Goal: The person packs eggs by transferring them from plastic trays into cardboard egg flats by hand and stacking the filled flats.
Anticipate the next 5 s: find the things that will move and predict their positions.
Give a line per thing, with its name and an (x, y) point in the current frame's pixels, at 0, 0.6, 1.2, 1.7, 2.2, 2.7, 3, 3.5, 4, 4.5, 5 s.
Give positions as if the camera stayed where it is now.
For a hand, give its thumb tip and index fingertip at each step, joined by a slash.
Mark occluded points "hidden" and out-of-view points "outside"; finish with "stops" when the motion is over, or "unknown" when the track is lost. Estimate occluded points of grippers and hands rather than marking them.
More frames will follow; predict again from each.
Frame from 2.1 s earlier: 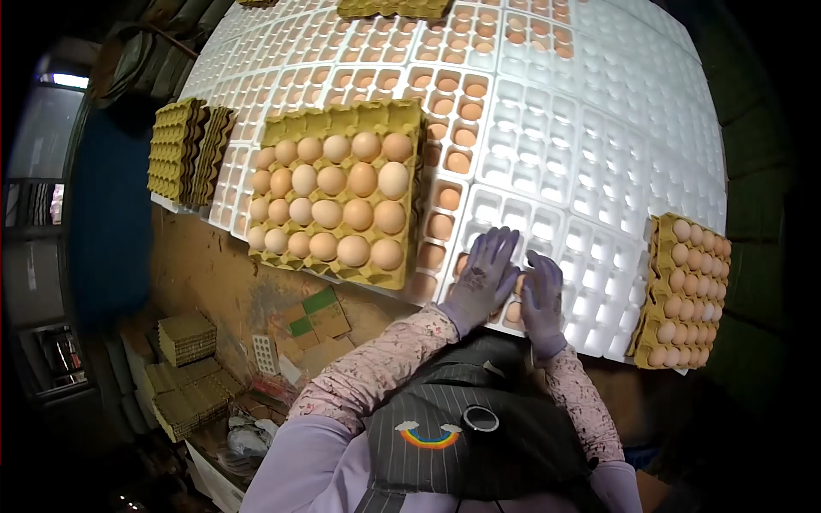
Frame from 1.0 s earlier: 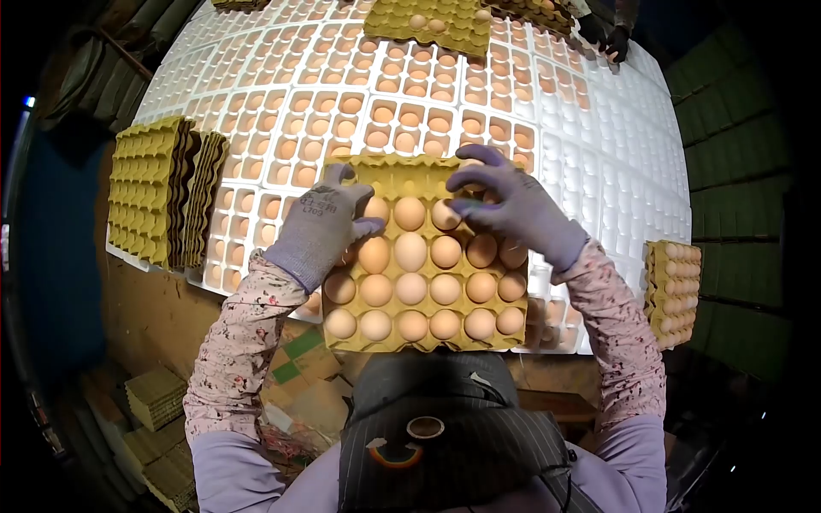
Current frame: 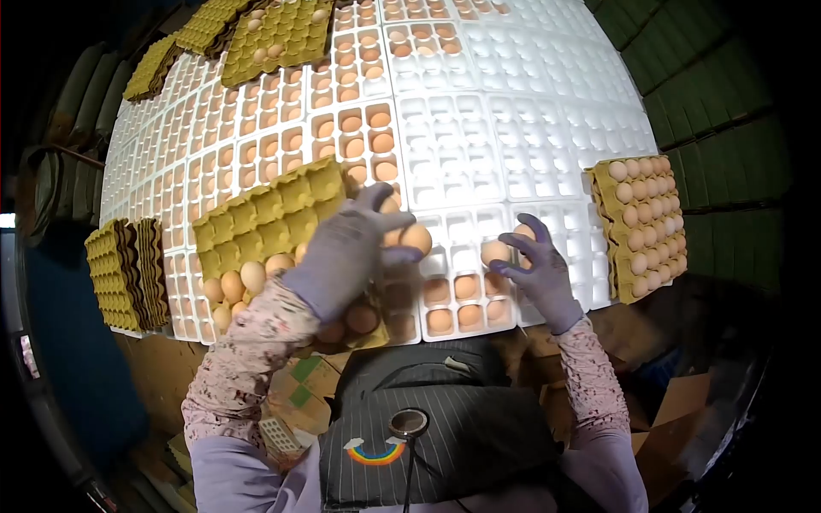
handful of brown eggs: (232, 285) (232, 285) (232, 285) (225, 282) (244, 273) (283, 232) (411, 180) hidden hidden hidden hidden
handful of brown eggs: (308, 258) (308, 258) (308, 258) (297, 245) (292, 255) (457, 261) (497, 180) hidden hidden hidden hidden
handful of brown eggs: (253, 311) (253, 311) (253, 311) (253, 311) (253, 311) (253, 311) (253, 311) (253, 311) (253, 311) (201, 311) (246, 297)
handful of brown eggs: (318, 292) (318, 292) (318, 292) (318, 292) (318, 292) (318, 292) (318, 292) (318, 292) (318, 292) (318, 291) (291, 280)
left hand: (399, 250)/(401, 220) (473, 206)/(467, 183) (214, 292)/(205, 268) (224, 286)/(214, 274) (239, 286)/(237, 263) (279, 220)/(299, 215) (414, 195)/(418, 178) (460, 136)/(457, 112) (225, 292)/(218, 261) (191, 311)/(198, 296) (238, 319)/(239, 296)
right hand: (497, 264)/(501, 241) (478, 225)/(475, 202) (338, 251)/(318, 222) (289, 260)/(303, 232) (274, 251)/(283, 253) (462, 242)/(447, 231) (490, 196)/(494, 172) (466, 151)/(463, 127) (404, 263)/(390, 234) (315, 305)/(319, 275) (289, 315)/(288, 287)

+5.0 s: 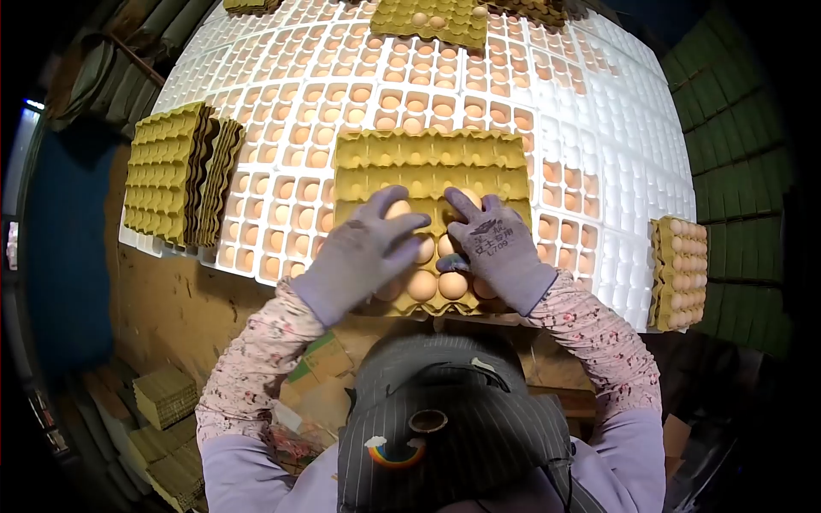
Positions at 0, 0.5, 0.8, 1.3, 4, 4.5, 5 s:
handful of brown eggs: (404, 231) (480, 213) (554, 145) hidden hidden hidden hidden
handful of brown eggs: (459, 228) (569, 258) (607, 181) hidden hidden hidden hidden
handful of brown eggs: (387, 286) hidden hidden hidden hidden (517, 140) (522, 82)
handful of brown eggs: (485, 285) (485, 285) (485, 285) hidden hidden (606, 183) (573, 102)
left hand: (406, 249)/(417, 223) (518, 167)/(524, 205) (580, 155)/(572, 136) (580, 117)/(574, 104) unknown
right hand: (458, 261)/(463, 232) (600, 231)/(561, 236) (606, 185)/(609, 173) (587, 133)/(587, 116) unknown

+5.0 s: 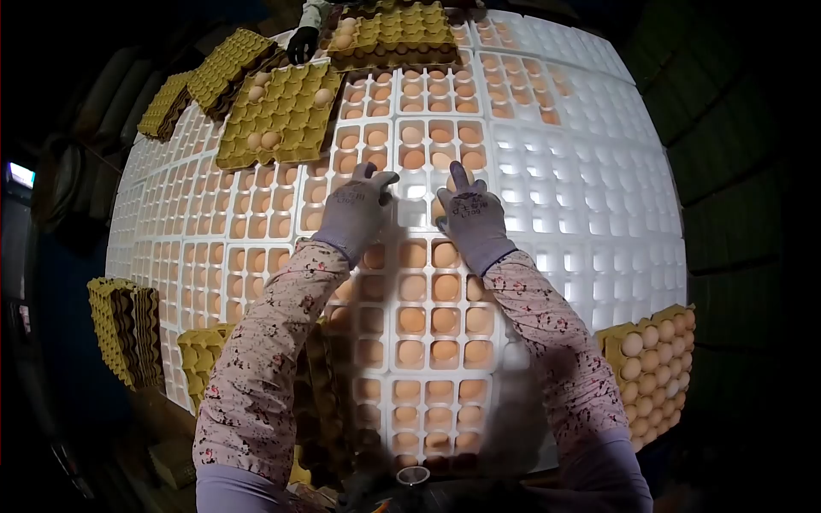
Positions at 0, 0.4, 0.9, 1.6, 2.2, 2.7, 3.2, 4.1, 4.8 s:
yellow cardboard egg flat: (224, 385) (224, 385) (224, 385) (112, 402) (115, 316) (103, 333) stops
handful of brown eggs: hidden hidden hidden hidden (194, 374) (204, 365) (202, 366) (235, 460) (503, 452)
handful of brown eggs: hidden hidden hidden hidden (202, 363) (209, 349) (206, 363) outside (548, 462)
left hand: (388, 199)/(389, 179) (418, 166)/(422, 148) (180, 368)/(169, 345) (150, 462)/(132, 439) (123, 362)/(111, 365) (206, 353)/(203, 331) (209, 373)/(202, 351) (224, 451)/(268, 461) (506, 467)/(523, 450)
right hand: (442, 222)/(444, 198) (458, 170)/(452, 145) (395, 392)/(390, 357) (177, 458)/(176, 422) (265, 466)/(255, 434) (214, 351)/(206, 332) (212, 373)/(218, 353) outside/(346, 507) (534, 475)/(534, 461)

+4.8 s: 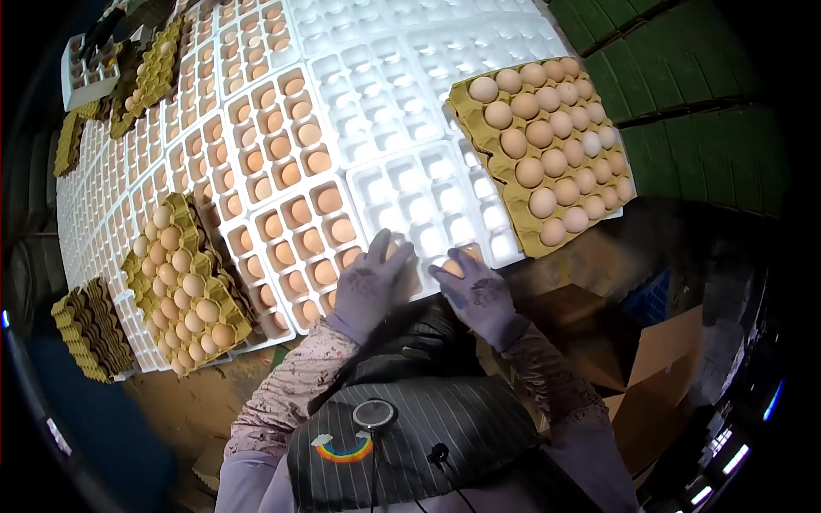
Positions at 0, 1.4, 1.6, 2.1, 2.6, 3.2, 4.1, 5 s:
handful of brown eggs: hidden (124, 284) (143, 269) (151, 252) (174, 279) (359, 186) hidden hidden
handful of brown eggs: hidden (151, 234) (146, 234) (165, 231) (254, 271) (428, 191) hidden hidden
handful of brown eggs: hidden hidden hidden hidden hidden hidden (147, 300) (136, 319)
left hand: (402, 275)/(410, 246) (115, 269)/(119, 256) (149, 273)/(141, 260) (157, 266)/(150, 250) (150, 261)/(195, 265) (377, 190)/(377, 160) (148, 299)/(137, 280) (145, 326)/(136, 308)
right hand: (454, 284)/(442, 264) (152, 245)/(152, 222) (147, 239)/(147, 222) (171, 245)/(167, 230) (246, 269)/(254, 257) (415, 218)/(399, 198) (182, 273)/(168, 258) (176, 298)/(169, 268)

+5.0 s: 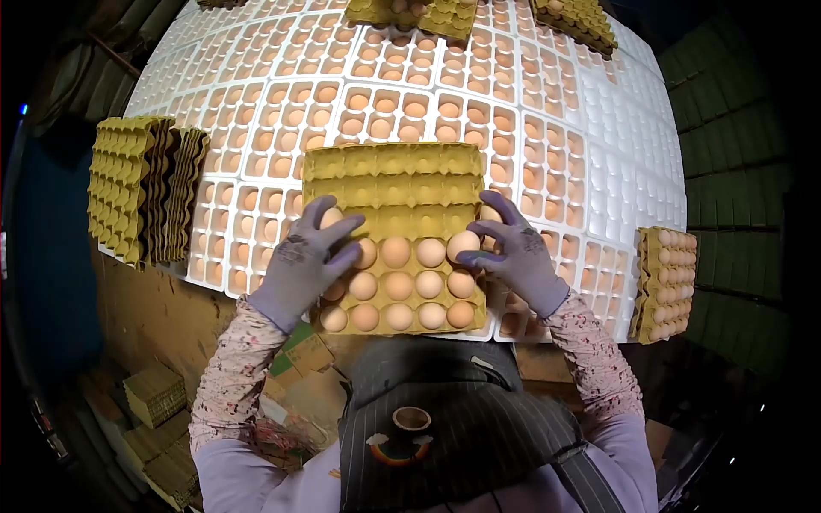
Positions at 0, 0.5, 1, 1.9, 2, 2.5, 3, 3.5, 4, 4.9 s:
handful of brown eggs: (339, 233) (494, 247) (609, 213) hidden hidden hidden hidden hidden hidden hidden
handful of brown eggs: (476, 233) (560, 287) (637, 232) hidden hidden hidden hidden hidden hidden hidden
handful of brown eggs: (363, 286) (363, 286) (363, 286) (363, 286) (350, 284) (291, 273) (355, 277) (471, 260) (594, 172) hidden
handful of brown eggs: (446, 283) hidden hidden hidden hidden (461, 279) (436, 268) (544, 295) (638, 190) hidden
left hand: (352, 252)/(355, 221) (475, 200)/(504, 232) (612, 229)/(616, 207) (505, 259)/(503, 225) (413, 258)/(403, 224) (313, 269)/(306, 247) (362, 305)/(361, 269) (476, 234)/(498, 250) (607, 183)/(607, 165) (599, 277)/(606, 254)
right hand: (467, 255)/(472, 218) (582, 264)/(544, 274) (632, 238)/(634, 228) (545, 253)/(540, 234) (479, 267)/(470, 250) (464, 299)/(468, 266) (443, 293)/(442, 273) (550, 292)/(532, 277) (630, 198)/(638, 181) (620, 193)/(617, 176)

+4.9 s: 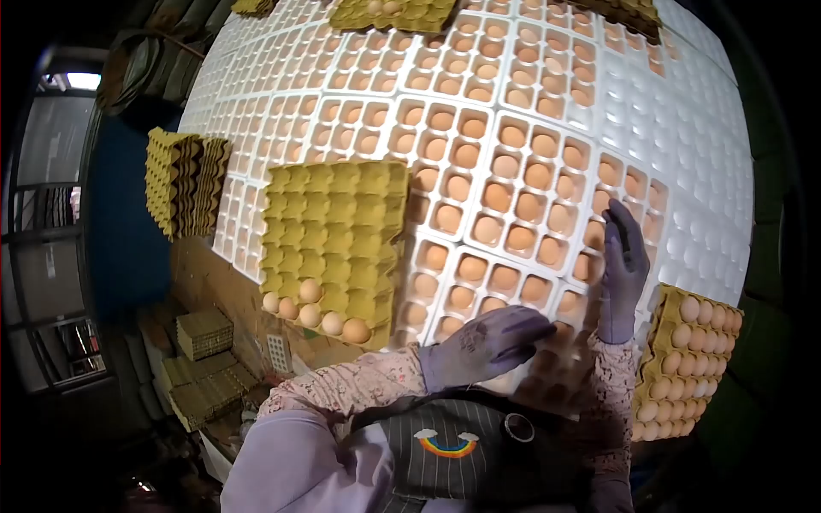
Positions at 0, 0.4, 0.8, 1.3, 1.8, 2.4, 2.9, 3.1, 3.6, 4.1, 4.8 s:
yellow cardboard egg flat: (333, 249) (333, 249) (333, 249) (333, 249) (333, 249) (333, 249) (333, 249) (333, 249) (321, 248) (137, 187) (142, 195)
handful of brown eggs: (289, 308) (289, 308) (276, 307) (298, 311) (372, 284) (604, 90) (631, 109) (642, 118) hidden hidden hidden
handful of brown eggs: (343, 326) (343, 326) (332, 317) (313, 289) (492, 326) (652, 136) (654, 138) (655, 140) hidden hidden hidden
left hand: (527, 347)/(546, 321) (272, 307)/(265, 283) (270, 312)/(268, 291) (294, 325)/(292, 305) (370, 323)/(404, 278) (616, 116)/(613, 92) (634, 98)/(626, 70) (583, 127)/(575, 85) (271, 276)/(269, 259) (148, 225)/(141, 230) (190, 185)/(170, 171)
right hand: (606, 234)/(610, 207) (342, 345)/(336, 321) (325, 328)/(332, 305) (306, 299)/(316, 276) (511, 319)/(488, 305) (639, 146)/(650, 137) (658, 111)/(656, 97) (666, 117)/(667, 98) (363, 320)/(392, 275) (296, 298)/(313, 254) (336, 302)/(355, 261)

